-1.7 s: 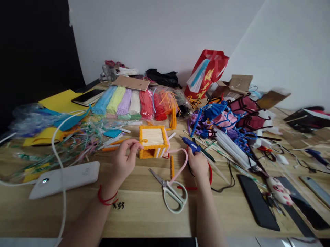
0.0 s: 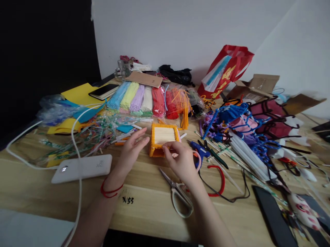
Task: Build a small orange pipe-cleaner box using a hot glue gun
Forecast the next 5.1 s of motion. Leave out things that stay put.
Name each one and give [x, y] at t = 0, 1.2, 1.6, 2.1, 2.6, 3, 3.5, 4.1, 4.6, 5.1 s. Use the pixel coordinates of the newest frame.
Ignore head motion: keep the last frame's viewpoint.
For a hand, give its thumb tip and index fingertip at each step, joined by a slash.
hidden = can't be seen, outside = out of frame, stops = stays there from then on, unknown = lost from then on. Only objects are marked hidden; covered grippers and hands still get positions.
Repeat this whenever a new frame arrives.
left hand: [149, 138]/[147, 129] [157, 146]/[155, 131] [156, 147]/[155, 133] [156, 148]/[155, 133] [156, 147]/[154, 133] [156, 147]/[154, 133] [157, 147]/[155, 133] [156, 148]/[156, 133] [155, 151]/[154, 134] [155, 152]/[153, 134]
right hand: [166, 148]/[163, 150] [163, 150]/[159, 151] [163, 150]/[160, 151] [163, 150]/[160, 152] [160, 148]/[160, 149] stops

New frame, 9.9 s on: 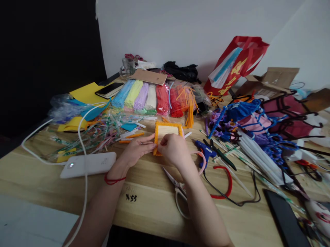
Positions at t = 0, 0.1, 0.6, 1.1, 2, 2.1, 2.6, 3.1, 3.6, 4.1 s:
left hand: [155, 146]/[157, 135] [155, 146]/[157, 135] [155, 145]/[157, 133] [155, 145]/[156, 133] [160, 143]/[158, 136] [160, 143]/[158, 136] [152, 135]/[153, 136] [151, 134]/[150, 138] [158, 137]/[156, 143] [156, 138]/[156, 143]
right hand: [161, 146]/[160, 147] [161, 146]/[160, 147] [161, 146]/[161, 147] [161, 145]/[160, 146] [185, 140]/[185, 144] [189, 138]/[190, 143] [203, 136]/[199, 136] [198, 141]/[195, 142] [214, 132]/[213, 134] [177, 143]/[176, 146]

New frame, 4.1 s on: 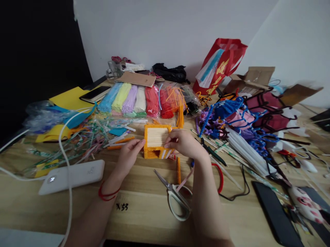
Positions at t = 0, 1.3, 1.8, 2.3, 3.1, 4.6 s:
blue hot glue gun: [197, 150] [197, 150] [197, 150] [197, 150] [217, 145] [201, 154]
left hand: [146, 142]/[146, 147] [148, 148]/[149, 149] stops
right hand: [167, 145]/[166, 148] [220, 143]/[219, 151] [209, 160]/[209, 163] [192, 155]/[197, 163] [214, 150]/[213, 154] [179, 200]/[175, 190]

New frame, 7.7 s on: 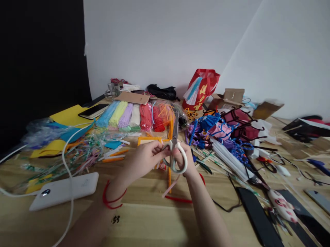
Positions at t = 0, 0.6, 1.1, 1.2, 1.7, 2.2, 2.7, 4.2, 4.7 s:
white-handled scissors: [175, 143] [168, 125] [166, 130] [166, 130] [166, 128] [169, 134] [175, 145] [165, 185] [165, 185]
orange pipe-cleaner box: [150, 145] [150, 145] [150, 145] [150, 145] [150, 145] [150, 145] [150, 145] [149, 153] [149, 153]
left hand: [171, 152]/[166, 157] [163, 126]/[159, 132] [166, 132]/[161, 138] [165, 132]/[159, 138] [162, 133]/[160, 136] [166, 134]/[165, 140] [133, 141]/[134, 139] [149, 169]/[145, 176] [149, 169]/[146, 175]
right hand: [172, 145]/[169, 149] [180, 132]/[174, 132] [173, 130]/[175, 140] [173, 130]/[175, 141] [174, 136]/[172, 135] [168, 143]/[163, 143] [167, 156]/[169, 154] [160, 200]/[167, 193] [165, 194]/[170, 193]

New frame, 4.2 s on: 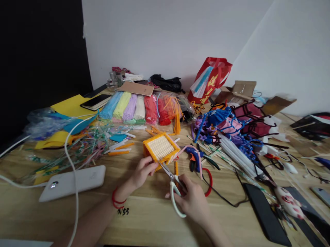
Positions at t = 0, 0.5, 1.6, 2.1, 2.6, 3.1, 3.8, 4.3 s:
white-handled scissors: [174, 180] [174, 181] [175, 184] [174, 181] [173, 177] [173, 176] [186, 175] [183, 180]
left hand: [157, 164]/[154, 170] [157, 164]/[155, 169] [159, 164]/[157, 168] [160, 163]/[157, 166] [159, 164]/[157, 166] [160, 164]/[157, 167] [158, 169]/[157, 170] [159, 164]/[162, 162]
right hand: [169, 195]/[176, 188] [174, 189]/[180, 189] [178, 190]/[179, 192] [179, 185]/[179, 189] [175, 183]/[178, 182] [177, 183]/[178, 184] [177, 179]/[186, 183] [176, 187]/[186, 188]

